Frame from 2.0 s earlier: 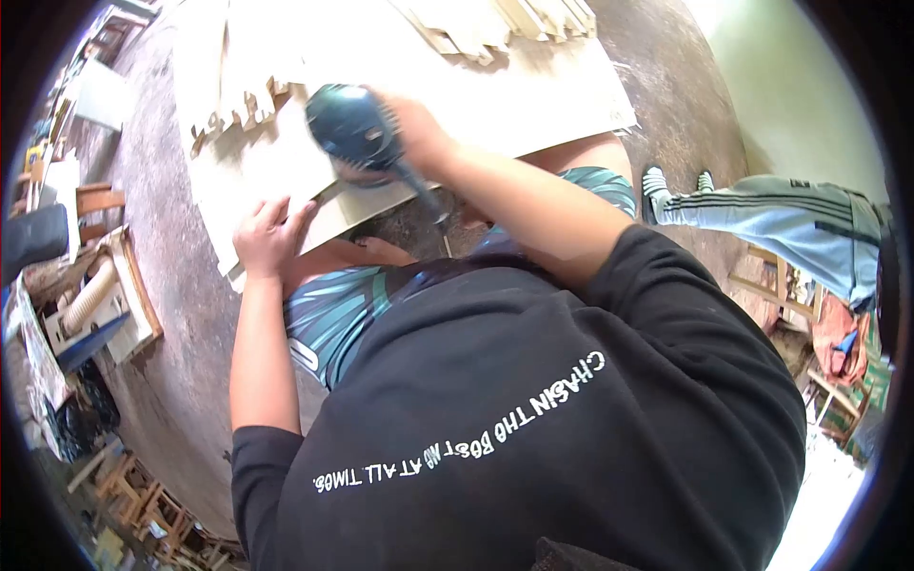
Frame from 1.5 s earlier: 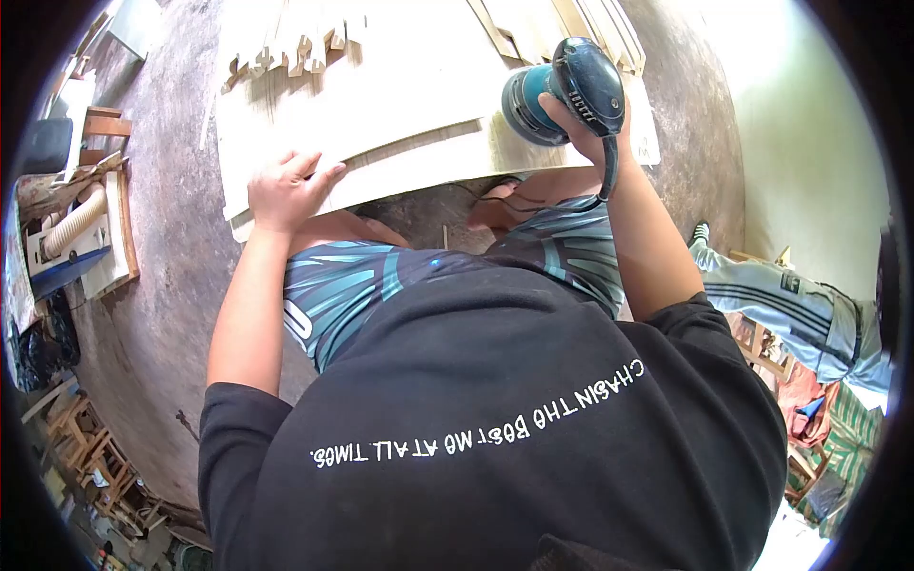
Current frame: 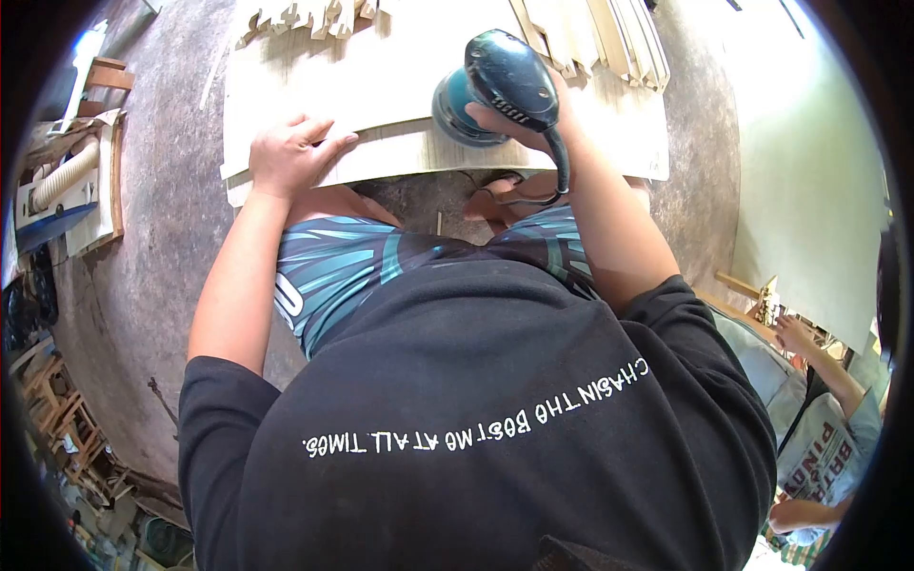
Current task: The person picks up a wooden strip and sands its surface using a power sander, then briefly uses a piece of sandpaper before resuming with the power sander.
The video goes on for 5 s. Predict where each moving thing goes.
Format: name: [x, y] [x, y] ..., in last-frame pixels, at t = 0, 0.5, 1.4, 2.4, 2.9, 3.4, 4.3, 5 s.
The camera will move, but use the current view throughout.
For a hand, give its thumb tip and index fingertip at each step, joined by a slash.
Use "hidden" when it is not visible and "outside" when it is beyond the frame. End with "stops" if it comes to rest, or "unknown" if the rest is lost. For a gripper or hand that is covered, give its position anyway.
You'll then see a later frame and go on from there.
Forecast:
teal and black power sander: [497, 90] [498, 86] [483, 93] [469, 73] [513, 71] [434, 84] [497, 86] [554, 90]
right hand: [468, 116]/[487, 68] [469, 113]/[486, 65] [449, 115]/[467, 65] [441, 87]/[462, 54] [479, 90]/[499, 58] [406, 115]/[423, 53] [463, 110]/[480, 75] [517, 97]/[545, 67]

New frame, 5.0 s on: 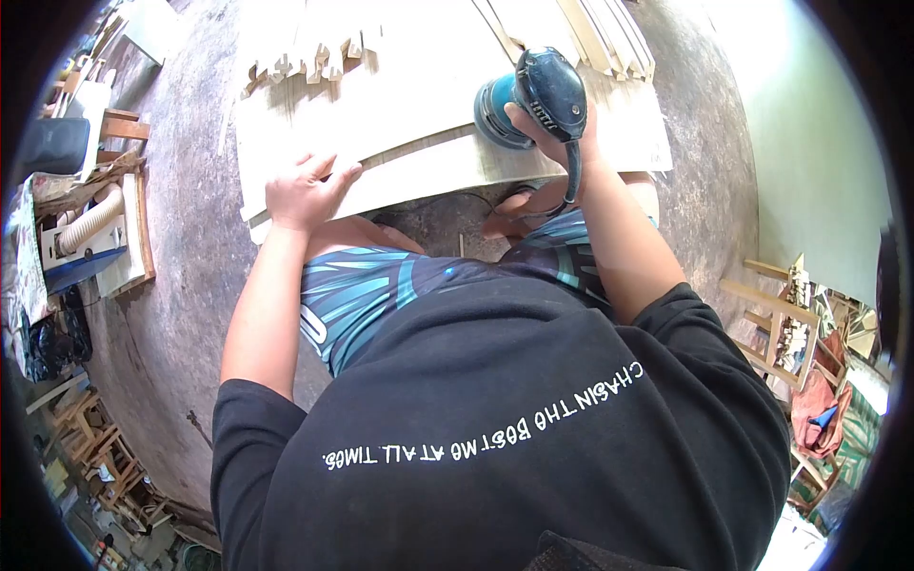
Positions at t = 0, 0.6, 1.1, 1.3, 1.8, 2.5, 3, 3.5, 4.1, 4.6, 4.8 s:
teal and black power sander: [538, 98] [405, 136] [509, 91] [470, 96] [392, 103] [470, 80] [413, 100] [543, 86] [584, 127] [530, 117] [520, 115]
right hand: [503, 111]/[526, 78] [393, 149]/[393, 101] [474, 110]/[496, 74] [437, 118]/[452, 89] [370, 136]/[382, 102] [440, 98]/[462, 63] [391, 129]/[402, 96] [512, 97]/[532, 74] [551, 131]/[576, 104] [501, 131]/[515, 100] [487, 131]/[502, 96]

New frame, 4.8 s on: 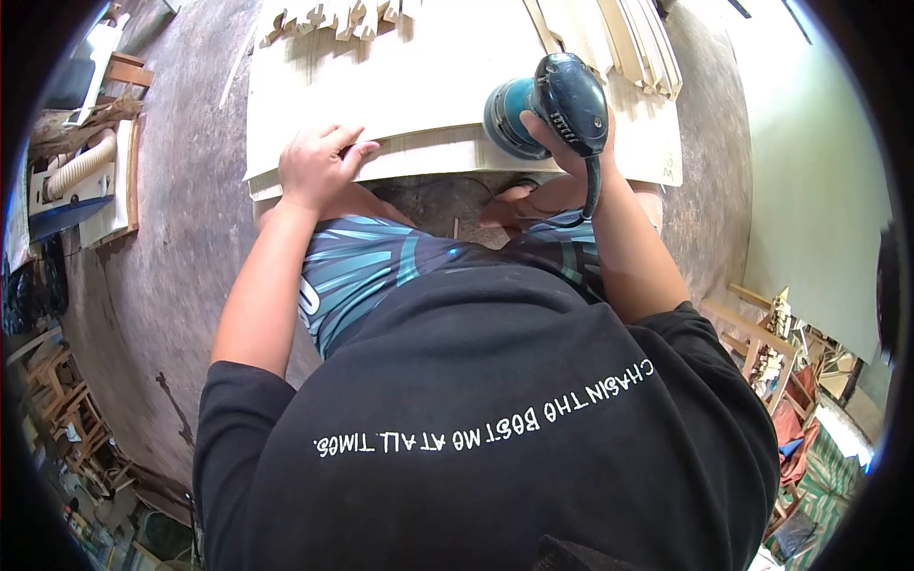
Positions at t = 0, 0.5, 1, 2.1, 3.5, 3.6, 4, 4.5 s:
teal and black power sander: [556, 108] [505, 97] [437, 101] [531, 93] [475, 90] [467, 93] [516, 88] [529, 93]
right hand: [520, 118]/[540, 87] [470, 121]/[486, 85] [412, 132]/[432, 61] [497, 109]/[514, 79] [441, 116]/[454, 84] [434, 122]/[443, 88] [482, 107]/[500, 75] [496, 115]/[513, 77]

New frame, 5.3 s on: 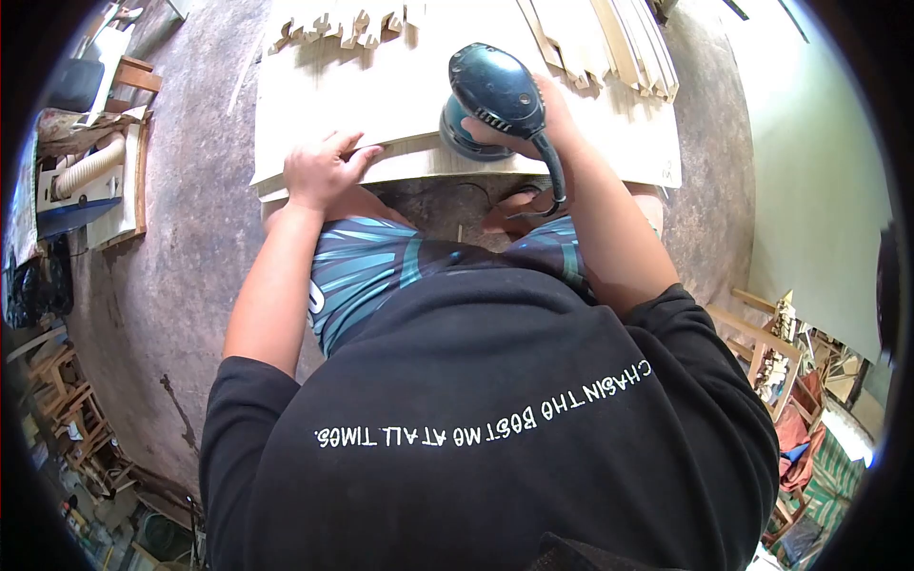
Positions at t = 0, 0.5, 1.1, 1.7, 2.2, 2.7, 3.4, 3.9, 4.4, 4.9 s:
teal and black power sander: [491, 100] [498, 98] [495, 98] [456, 106] [514, 99] [515, 102] [472, 108] [576, 110] [602, 116] [574, 110]
right hand: [466, 133]/[479, 90] [463, 122]/[478, 81] [464, 121]/[489, 71] [432, 136]/[452, 74] [480, 120]/[497, 82] [485, 127]/[502, 84] [446, 137]/[463, 77] [546, 129]/[563, 92] [577, 133]/[587, 90] [552, 128]/[554, 85]

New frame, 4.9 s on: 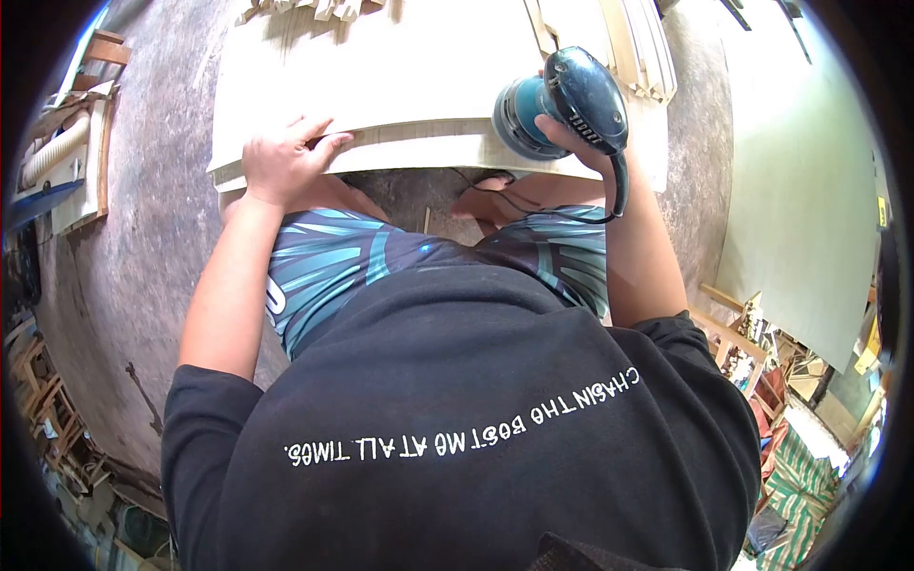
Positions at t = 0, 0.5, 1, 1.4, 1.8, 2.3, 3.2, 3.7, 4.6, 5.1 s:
teal and black power sander: [567, 106] [540, 96] [444, 95] [520, 85] [495, 84] [443, 86] [410, 83] [414, 78] [522, 84] [439, 88]
left hand: [349, 139]/[330, 123] [347, 139]/[328, 122] [347, 137]/[330, 118] [349, 136]/[329, 118] [348, 133]/[328, 99] [348, 135]/[324, 100] [346, 134]/[318, 109] [346, 135]/[317, 113] [347, 136]/[314, 122] [330, 135]/[308, 122]
right hand: [541, 122]/[548, 76] [507, 120]/[510, 71] [402, 135]/[408, 87] [485, 107]/[496, 65] [460, 111]/[484, 63] [403, 127]/[415, 74] [376, 130]/[390, 76] [381, 126]/[397, 62] [487, 106]/[506, 61] [403, 121]/[425, 67]

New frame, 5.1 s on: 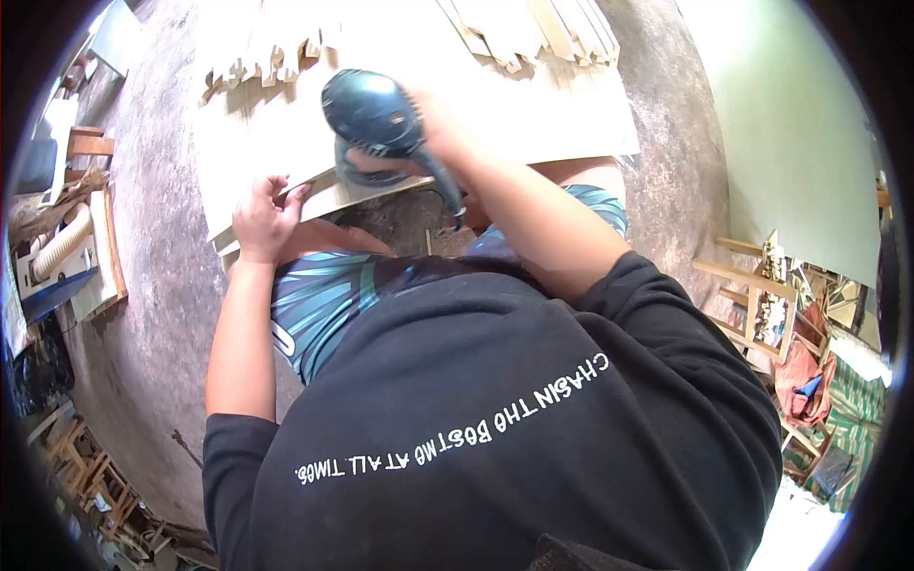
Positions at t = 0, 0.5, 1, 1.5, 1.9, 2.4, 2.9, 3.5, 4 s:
teal and black power sander: [371, 123] [419, 98] [376, 110] [338, 123] [333, 127] [456, 92] [351, 117] [449, 83] [378, 107]
left hand: [302, 188]/[280, 181] [306, 186]/[282, 182] [307, 186]/[285, 183] [305, 187]/[286, 183] [306, 188]/[286, 185] [305, 185]/[284, 201] stops
right hand: [347, 162]/[356, 108] [387, 131]/[401, 83] [349, 157]/[358, 104] [315, 170]/[319, 116] [318, 179]/[318, 124] [426, 122]/[440, 75] [327, 155]/[336, 104] [417, 108]/[432, 68] [355, 142]/[363, 109]

